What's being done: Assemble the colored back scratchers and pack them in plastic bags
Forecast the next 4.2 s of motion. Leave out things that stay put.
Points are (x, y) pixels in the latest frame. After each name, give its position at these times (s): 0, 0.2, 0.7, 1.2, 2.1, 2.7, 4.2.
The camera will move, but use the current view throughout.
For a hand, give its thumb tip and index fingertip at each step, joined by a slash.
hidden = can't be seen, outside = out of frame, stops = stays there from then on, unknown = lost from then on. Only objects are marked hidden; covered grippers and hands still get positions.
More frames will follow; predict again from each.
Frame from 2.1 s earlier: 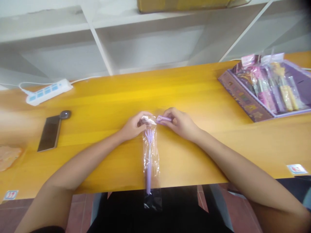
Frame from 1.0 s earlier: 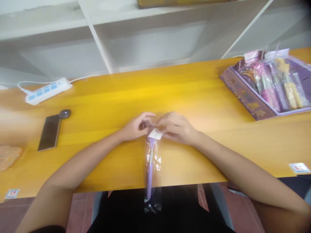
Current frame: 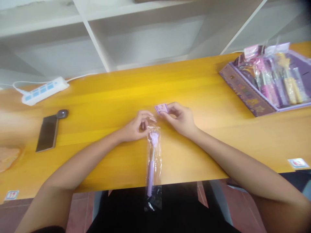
small purple label card: (161, 109) (161, 107) (157, 112) (156, 112) (153, 119) (153, 121) (154, 122)
left hand: (150, 131)/(154, 118) (150, 130)/(157, 118) (145, 122)/(154, 113) (142, 120)/(154, 112) (141, 119)/(154, 113) (141, 120)/(154, 111) (153, 129)/(158, 115)
right hand: (161, 113)/(163, 112) (162, 111)/(162, 110) (163, 111)/(160, 110) (163, 113)/(161, 110) (160, 119)/(157, 117) (159, 121)/(153, 118) (163, 116)/(162, 117)

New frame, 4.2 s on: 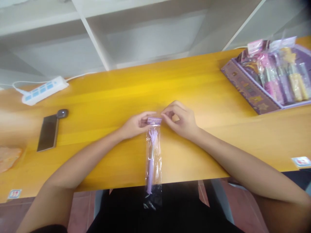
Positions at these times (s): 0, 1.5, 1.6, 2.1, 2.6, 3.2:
purple scratcher handle: (150, 177) (148, 185) (149, 185) (148, 185) (148, 185) (151, 182)
small purple label card: (154, 121) (152, 123) (152, 123) (153, 123) (153, 124) (144, 118)
left hand: (154, 128)/(158, 114) (154, 128)/(157, 121) (154, 128)/(157, 120) (154, 129)/(157, 120) (153, 129)/(157, 120) (151, 122)/(149, 113)
right hand: (163, 115)/(162, 115) (154, 127)/(156, 119) (153, 128)/(154, 119) (153, 130)/(153, 124) (153, 132)/(152, 123) (146, 167)/(148, 158)

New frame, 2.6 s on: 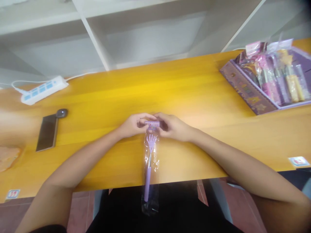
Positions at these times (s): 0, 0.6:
small purple label card: (152, 124) (143, 118)
left hand: (152, 129)/(156, 120) (150, 122)/(148, 113)
right hand: (153, 131)/(152, 123) (145, 167)/(147, 157)

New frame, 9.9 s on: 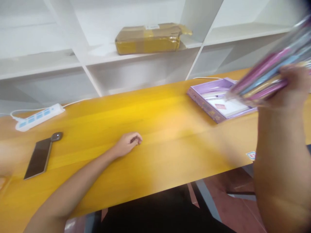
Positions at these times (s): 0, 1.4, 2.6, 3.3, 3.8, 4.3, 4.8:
purple back scratcher with metal shaft: hidden hidden hidden (106, 119) (105, 124) (125, 139) (125, 144)
purple scratcher handle: hidden hidden hidden hidden (100, 133) (121, 157) (119, 165)
clear plastic bag: hidden hidden (115, 113) (106, 120) (104, 126) (121, 146) (121, 152)
small purple label card: hidden hidden (117, 109) (109, 107) (111, 110) (128, 124) (130, 124)
bunch of bagged colored back scratchers: (272, 68) (84, 119) (80, 121) stops
left hand: (138, 140)/(141, 142) (76, 110)/(77, 111) (110, 130)/(116, 117) (110, 124)/(107, 116) (109, 122)/(110, 117) (128, 123)/(132, 127) (131, 129)/(135, 125)
right hand: (273, 70)/(272, 68) (88, 121)/(95, 112) (137, 120)/(133, 114) (138, 119)/(134, 110) (136, 119)/(135, 108) (131, 122)/(132, 122) (132, 122)/(134, 121)

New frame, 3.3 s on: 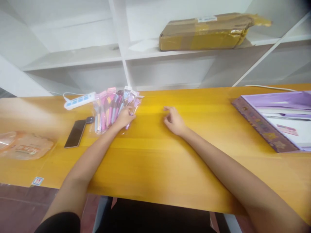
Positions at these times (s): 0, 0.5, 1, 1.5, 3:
purple back scratcher with metal shaft: (132, 111) (131, 117) (148, 136) (147, 141) (147, 138)
purple scratcher handle: hidden (125, 124) (141, 152) (137, 159) (135, 155)
clear plastic bag: (132, 113) (129, 118) (143, 141) (141, 148) (139, 145)
small purple label card: (138, 101) (139, 104) (154, 121) (156, 122) (160, 120)
left hand: (135, 117)/(134, 109) (135, 115)/(136, 110) (155, 120)/(157, 125) (158, 127)/(160, 124) (156, 128)/(159, 118)
right hand: (165, 118)/(162, 108) (163, 118)/(163, 107) (158, 120)/(158, 120) (159, 121)/(160, 120) (162, 117)/(163, 118)

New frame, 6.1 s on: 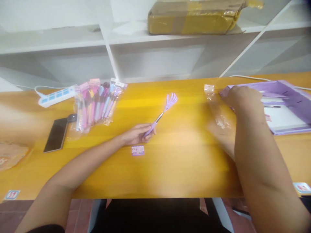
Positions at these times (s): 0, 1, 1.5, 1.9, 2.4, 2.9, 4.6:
purple back scratcher with metal shaft: (163, 113) (168, 136) (162, 147) (159, 150) (171, 134) (172, 140) (186, 102)
purple scratcher handle: (150, 131) (141, 125) (137, 127) (135, 129) (139, 127) (143, 126) (140, 111)
left hand: (152, 127)/(154, 134) (140, 116)/(134, 125) (136, 112)/(131, 122) (135, 113)/(130, 122) (141, 116)/(136, 126) (139, 113)/(134, 123) (136, 115)/(138, 109)
right hand: (224, 92)/(234, 92) (143, 125)/(155, 136) (140, 130)/(153, 140) (141, 134)/(152, 141) (143, 121)/(152, 134) (148, 123)/(159, 136) (187, 107)/(188, 105)

